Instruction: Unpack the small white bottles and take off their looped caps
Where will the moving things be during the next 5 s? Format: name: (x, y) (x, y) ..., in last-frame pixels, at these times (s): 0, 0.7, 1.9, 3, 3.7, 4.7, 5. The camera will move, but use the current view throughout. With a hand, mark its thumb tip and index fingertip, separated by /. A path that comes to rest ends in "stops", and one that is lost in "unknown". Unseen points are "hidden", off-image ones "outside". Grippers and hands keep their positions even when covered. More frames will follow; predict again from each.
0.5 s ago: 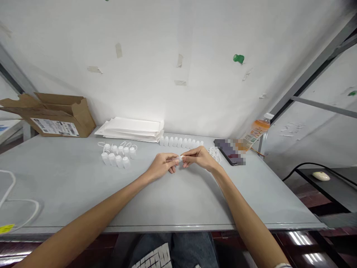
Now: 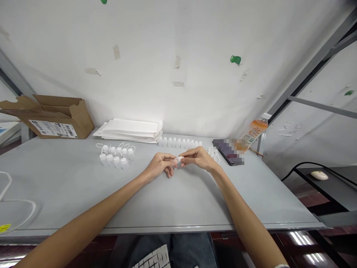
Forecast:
small white bottle with looped cap: (176, 161) (176, 160) (176, 154) (174, 154) (173, 153) (175, 155) (176, 156)
tiny white tip cap: hidden hidden hidden hidden (207, 147) (210, 167) (210, 167)
left hand: (179, 161)/(180, 163) (178, 159)/(175, 165) (176, 158)/(175, 157) (172, 152)/(169, 161) stops
right hand: (181, 160)/(177, 157) (181, 161)/(177, 157) (183, 148)/(186, 157) (179, 154)/(181, 156) (207, 150)/(206, 148) (215, 173)/(213, 168) (213, 172)/(211, 168)

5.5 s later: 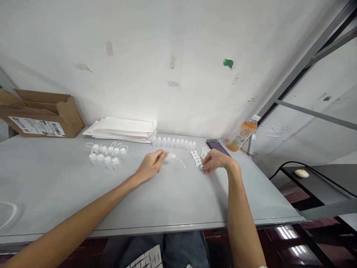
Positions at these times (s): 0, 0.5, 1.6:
left hand: (167, 153)/(163, 163) (167, 151)/(167, 153) (172, 154)/(169, 161)
right hand: (203, 172)/(205, 169) (183, 145)/(181, 146) (175, 151)/(173, 157)

